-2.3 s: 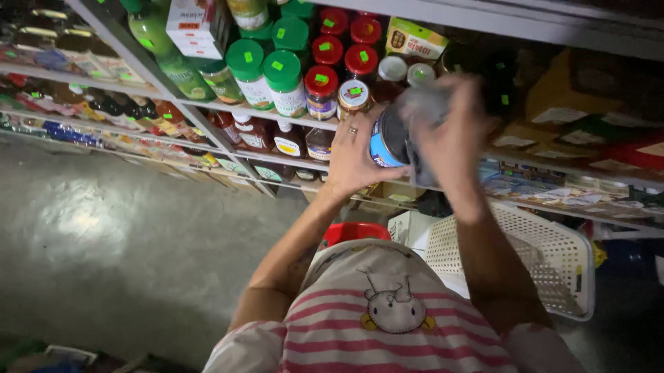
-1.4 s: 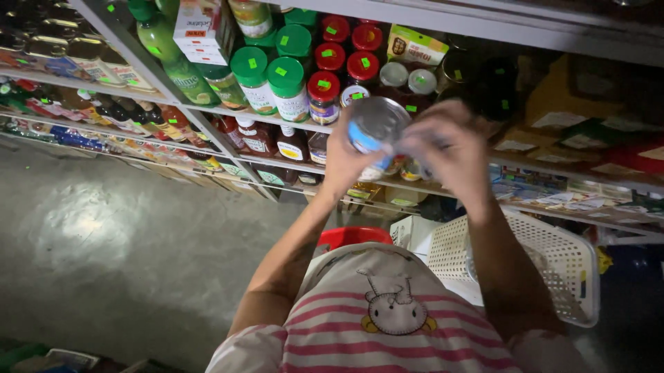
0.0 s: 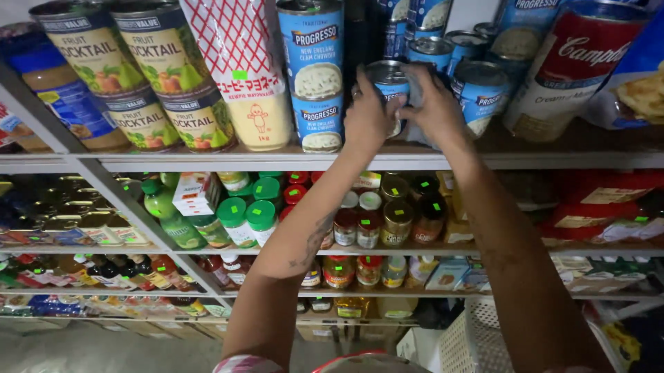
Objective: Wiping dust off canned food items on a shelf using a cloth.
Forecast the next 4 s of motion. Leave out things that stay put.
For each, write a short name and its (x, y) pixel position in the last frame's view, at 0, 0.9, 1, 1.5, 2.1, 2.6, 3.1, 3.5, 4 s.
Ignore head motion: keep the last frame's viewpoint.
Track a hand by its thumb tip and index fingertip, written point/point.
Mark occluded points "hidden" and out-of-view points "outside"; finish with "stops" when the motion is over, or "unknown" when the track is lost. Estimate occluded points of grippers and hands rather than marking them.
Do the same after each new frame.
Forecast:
gray cloth: (417, 104) (404, 88) hidden hidden hidden hidden (529, 29) (547, 118) (400, 233)
blue Progresso soup can: (387, 95) (368, 77) (368, 72) (371, 58) (370, 62) (371, 58) hidden hidden hidden
blue Progresso soup can: (476, 97) (476, 97) (476, 97) (476, 97) (476, 97) (476, 97) (478, 88) (498, 106) (371, 247)
left hand: (404, 95)/(358, 66) (379, 97)/(367, 64) (380, 93)/(369, 64) (372, 89)/(366, 70) (374, 91)/(369, 80) (376, 74)/(375, 72) (471, 105)/(446, 64) (498, 139)/(477, 70) (377, 275)/(363, 233)
right hand: (400, 115)/(405, 69) (386, 73)/(381, 58) (389, 75)/(380, 54) (383, 63)/(380, 42) (386, 63)/(379, 63) (387, 63)/(380, 60) (513, 15)/(553, 13) (547, 118)/(593, 99) (404, 218)/(400, 205)

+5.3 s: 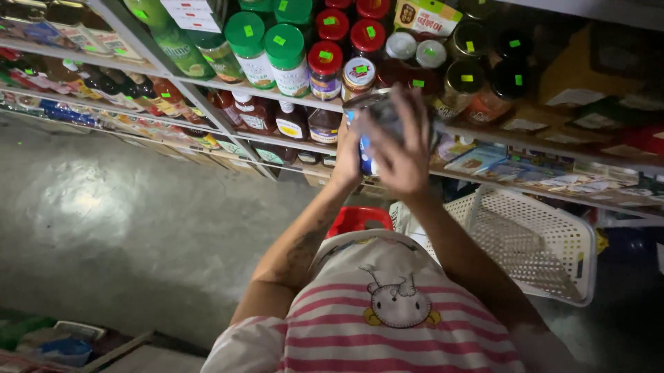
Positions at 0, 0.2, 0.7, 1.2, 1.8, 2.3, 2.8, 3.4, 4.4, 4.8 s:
gray cloth: (392, 119) (398, 143) (384, 118) (408, 124) (424, 129) (384, 107) (399, 122) (401, 119) (402, 137) (394, 116)
blue Progresso soup can: (369, 133) (368, 128) (373, 130) (370, 136) (382, 131) (379, 128) (375, 125) (380, 125) (356, 114) (367, 120)
left hand: (358, 109)/(365, 105) (363, 119)/(355, 93) (394, 168)/(373, 104) (377, 139)/(361, 96) (369, 109)/(351, 95) (404, 161)/(375, 98) (397, 161)/(369, 97) (392, 156)/(369, 98) (374, 136)/(342, 79) (395, 159)/(365, 93)
right hand: (368, 145)/(367, 110) (393, 108)/(392, 108) (381, 139)/(384, 137) (403, 130)/(408, 123) (413, 138)/(411, 124) (382, 129)/(386, 121) (396, 138)/(400, 133) (400, 135)/(406, 132) (402, 108)/(395, 112) (398, 135)/(397, 128)

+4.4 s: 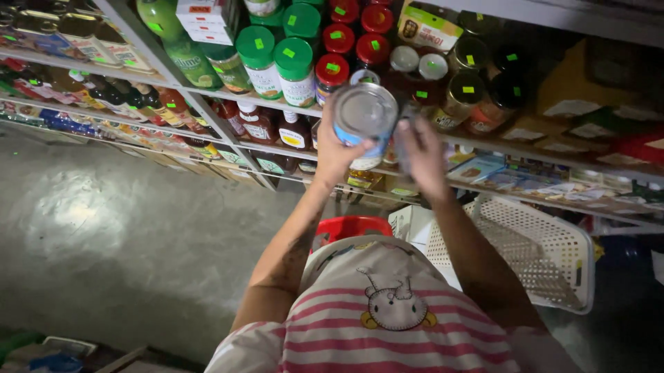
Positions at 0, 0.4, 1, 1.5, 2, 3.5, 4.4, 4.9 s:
gray cloth: (405, 145) (397, 125) (372, 125) (396, 171) (421, 133) outside outside outside
blue Progresso soup can: (364, 122) (374, 129) (369, 122) (370, 126) (387, 94) outside outside outside
left hand: (378, 144)/(347, 88) (398, 167)/(369, 101) (373, 109)/(369, 97) (386, 157)/(342, 92) (389, 100)/(359, 62) outside outside outside
right hand: (405, 117)/(398, 120) (401, 143)/(400, 136) (366, 139)/(367, 104) (403, 123)/(387, 120) (408, 163)/(419, 134) outside outside outside

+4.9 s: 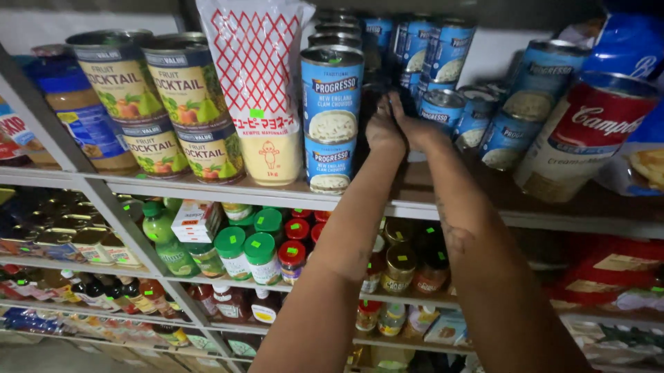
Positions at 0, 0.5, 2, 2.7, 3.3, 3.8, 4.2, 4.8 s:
gray cloth: (416, 153) (415, 156) (422, 253) (354, 296) (361, 292) (342, 280) (363, 298) (371, 283)
blue Progresso soup can: (441, 115) (441, 115) (371, 270) (355, 300) (355, 298) (340, 290) (328, 288) (352, 293)
left hand: (399, 138)/(388, 100) (394, 131)/(388, 100) (382, 304)/(357, 248) (369, 320)/(347, 278) (359, 314)/(342, 280) (359, 308)/(330, 273) (336, 285)/(321, 268) (364, 322)/(339, 275)
right hand: (383, 89)/(402, 117) (383, 132)/(392, 91) (420, 250)/(423, 233) (357, 303)/(355, 289) (354, 287)/(356, 283) (342, 294)/(338, 272) (366, 299)/(367, 285) (369, 285)/(372, 275)

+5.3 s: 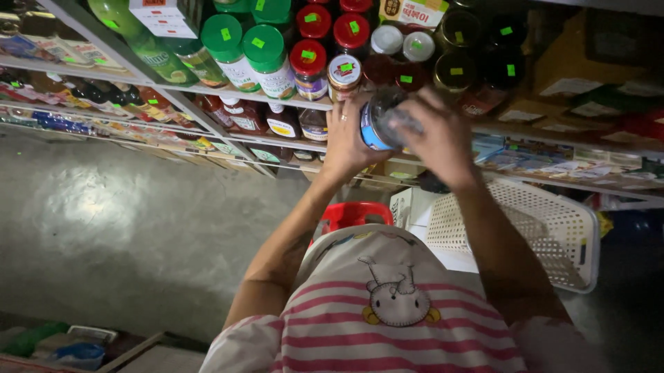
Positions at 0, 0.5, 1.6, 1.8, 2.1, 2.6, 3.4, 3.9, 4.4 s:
gray cloth: (400, 119) (428, 107) (388, 111) (417, 116) (424, 119) (384, 172) (378, 116) (397, 161) (408, 168)
blue Progresso soup can: (382, 121) (372, 115) (381, 128) (385, 128) (369, 124) (370, 111) (364, 113) (394, 108) (384, 121)
left hand: (393, 155)/(369, 99) (392, 144)/(357, 91) (405, 157)/(371, 97) (402, 166)/(375, 103) (386, 127)/(353, 93) (381, 123)/(339, 78) (359, 100)/(338, 80) (395, 115)/(369, 69) (380, 110)/(370, 76)
right hand: (396, 125)/(398, 110) (415, 114)/(425, 97) (385, 122)/(393, 108) (408, 122)/(412, 109) (408, 118)/(413, 110) (398, 114)/(388, 108) (369, 133)/(377, 95) (425, 102)/(408, 91) (414, 96)/(390, 90)

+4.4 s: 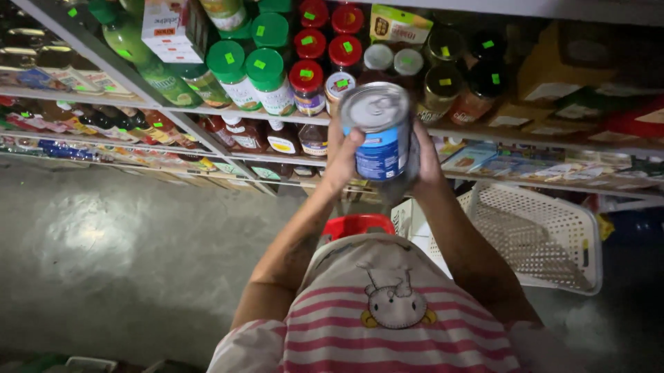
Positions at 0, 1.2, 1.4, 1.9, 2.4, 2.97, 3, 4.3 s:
gray cloth: (403, 174) (404, 158) (396, 162) (405, 157) (428, 113) (401, 113) (401, 103) (414, 154)
blue Progresso soup can: (377, 131) (374, 125) (382, 117) (377, 127) (382, 130) (373, 127) (374, 127) (395, 121)
left hand: (371, 120)/(362, 91) (368, 112)/(360, 87) (376, 109)/(356, 73) (373, 121)/(361, 91) (400, 171)/(369, 101) (384, 136)/(353, 96) (376, 127)/(354, 98) (379, 112)/(366, 74)
right hand: (403, 107)/(381, 103) (407, 99)/(389, 86) (407, 117)/(399, 101) (407, 91)/(401, 81) (430, 107)/(429, 97) (388, 125)/(393, 114) (393, 124)/(394, 111) (428, 114)/(407, 100)

